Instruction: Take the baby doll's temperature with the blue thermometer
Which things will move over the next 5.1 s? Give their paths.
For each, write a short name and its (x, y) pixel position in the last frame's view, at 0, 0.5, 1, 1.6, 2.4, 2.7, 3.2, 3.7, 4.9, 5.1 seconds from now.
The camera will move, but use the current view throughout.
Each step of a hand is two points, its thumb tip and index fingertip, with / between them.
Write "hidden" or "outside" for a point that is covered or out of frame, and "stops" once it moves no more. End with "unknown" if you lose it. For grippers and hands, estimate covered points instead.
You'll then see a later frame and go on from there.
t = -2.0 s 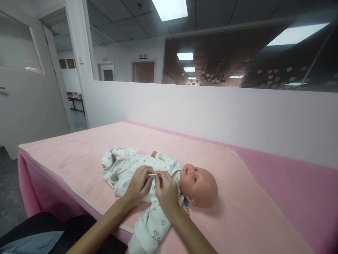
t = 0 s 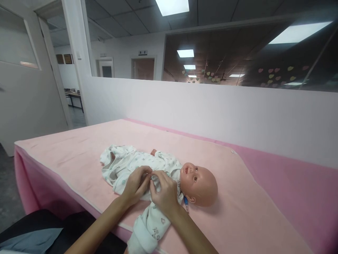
blue-capped thermometer: (187, 207) (187, 207) (187, 207) (187, 207) (187, 207) (187, 207) (187, 207) (187, 207) (191, 192) (191, 190)
white patterned baby onesie: (140, 170) (141, 170) (142, 174) (140, 172) (143, 172) (142, 172) (142, 172) (143, 172) (151, 181) (151, 181)
left hand: (148, 175)/(151, 172) (148, 170)/(149, 168) (137, 177)/(141, 170) (138, 175)/(141, 166) (138, 174)/(144, 170) (137, 173)/(143, 170) (135, 171)/(138, 169) (138, 172)/(141, 171) (173, 163)/(175, 164) (171, 161)/(173, 163)
right hand: (154, 180)/(150, 174) (153, 178)/(150, 174) (154, 178)/(151, 174) (144, 176)/(143, 172) (144, 174)/(144, 174) stops

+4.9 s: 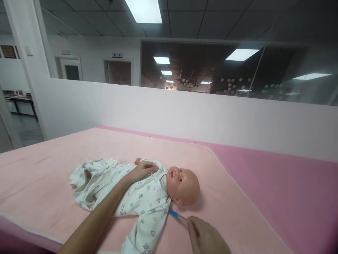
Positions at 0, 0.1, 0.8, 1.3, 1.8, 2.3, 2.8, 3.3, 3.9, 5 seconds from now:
blue-capped thermometer: (177, 196) (177, 193) (164, 149) (168, 162) (171, 219) (168, 218) hidden hidden hidden hidden
left hand: (158, 169)/(160, 170) (156, 168)/(158, 169) (156, 167)/(159, 168) (157, 174)/(160, 173) (155, 183)/(157, 181) (154, 184)/(155, 182) (151, 181)/(158, 172) (153, 177)/(158, 169) (152, 179)/(155, 172) (135, 187)/(139, 183)

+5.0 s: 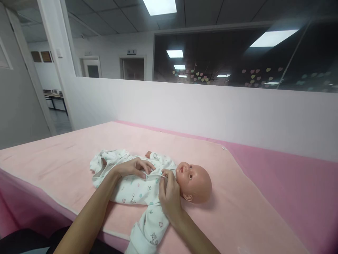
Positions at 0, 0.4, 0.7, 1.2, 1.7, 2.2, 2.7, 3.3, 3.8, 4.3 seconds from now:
left hand: (145, 178)/(148, 175) (149, 172)/(148, 172) (149, 171)/(152, 172) (149, 178)/(155, 174) (149, 177)/(153, 176) (150, 176)/(153, 174) stops
right hand: (164, 176)/(162, 172) (161, 181)/(158, 179) (158, 179)/(157, 183) (160, 179)/(157, 183) (160, 180)/(157, 182) (160, 182)/(156, 182) (160, 182)/(157, 185) stops

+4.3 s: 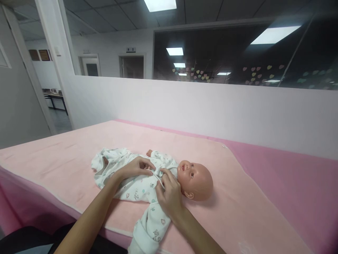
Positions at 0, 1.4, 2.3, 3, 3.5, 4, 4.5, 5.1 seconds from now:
left hand: (153, 174)/(155, 170) (137, 175)/(140, 170) (132, 168)/(131, 169) (165, 171)/(169, 169) (163, 179)/(170, 170) (159, 155)/(162, 152) (159, 160)/(163, 159) (162, 151)/(163, 152)
right hand: (161, 181)/(158, 183) (162, 178)/(158, 178) (161, 177)/(158, 174) (170, 178)/(165, 170) unknown

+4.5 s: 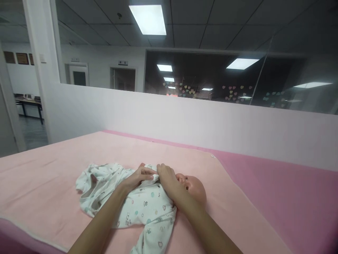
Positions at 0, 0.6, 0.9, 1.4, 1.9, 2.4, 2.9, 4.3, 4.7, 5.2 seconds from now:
left hand: (154, 175)/(157, 173) (156, 164)/(156, 165) (156, 168)/(153, 177) (158, 170)/(152, 178) stops
right hand: (165, 173)/(160, 174) (166, 196)/(164, 195) (186, 177)/(182, 178) unknown

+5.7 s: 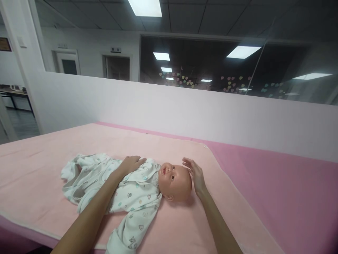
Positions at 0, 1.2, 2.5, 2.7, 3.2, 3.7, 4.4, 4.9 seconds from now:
blue-capped thermometer: hidden hidden hidden hidden hidden hidden (147, 148) (157, 168)
left hand: (146, 158)/(139, 166) (144, 154)/(146, 156) (148, 164)/(150, 164) (144, 158)/(148, 157) (142, 157)/(146, 155) (143, 156)/(144, 155) (148, 170)/(150, 172) (150, 172)/(152, 174)
right hand: (191, 160)/(184, 158) (183, 163)/(177, 164) (182, 163)/(176, 166) (182, 163)/(177, 164) (166, 167)/(162, 171) (156, 165)/(153, 170) (169, 145)/(166, 154) (178, 165)/(180, 180)

